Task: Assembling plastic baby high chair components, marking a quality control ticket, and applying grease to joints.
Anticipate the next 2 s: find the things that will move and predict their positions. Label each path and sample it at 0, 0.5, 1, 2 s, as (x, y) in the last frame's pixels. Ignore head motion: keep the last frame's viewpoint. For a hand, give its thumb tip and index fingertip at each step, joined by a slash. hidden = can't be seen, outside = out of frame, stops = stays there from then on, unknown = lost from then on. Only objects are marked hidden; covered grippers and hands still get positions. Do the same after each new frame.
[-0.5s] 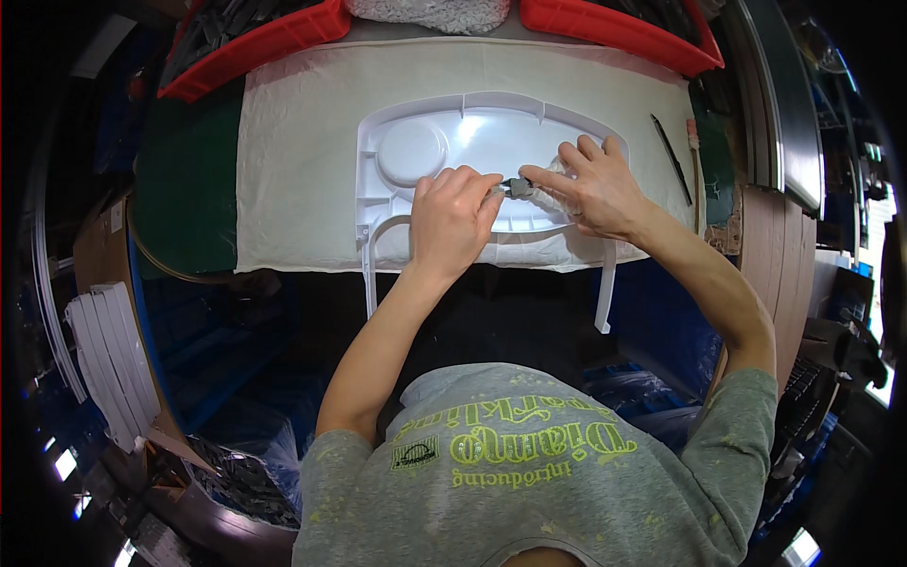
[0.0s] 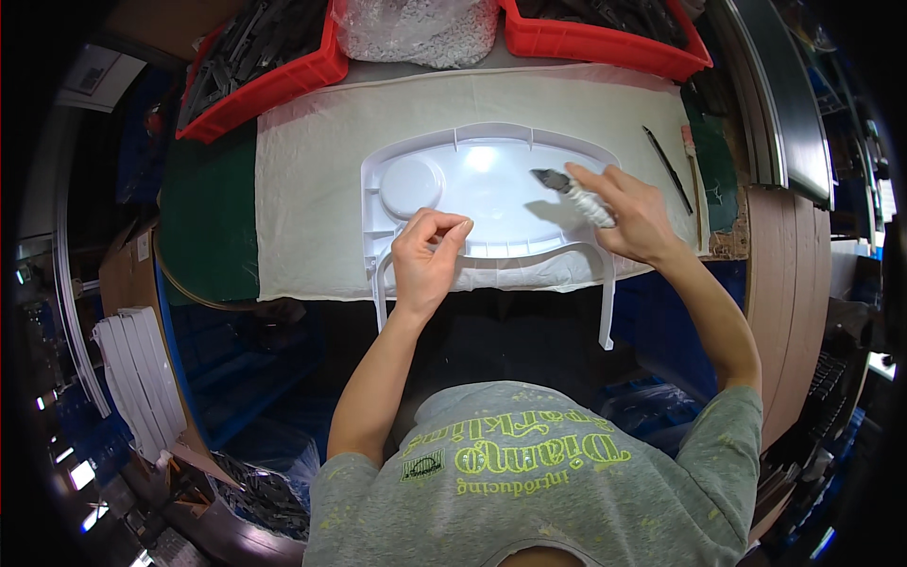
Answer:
cutting pliers with white wrapped handles: (581, 200) (702, 204) (722, 196) (726, 184)
wooden stick with pink wrapped end: (696, 184) (696, 184) (696, 184) (662, 286)
left hand: (472, 230)/(471, 230) (437, 87)/(431, 72) (480, 270)/(484, 249) (480, 267)/(485, 254)
right hand: (604, 216)/(577, 172) (691, 223)/(705, 176) (704, 187)/(717, 176) (628, 254)/(631, 257)

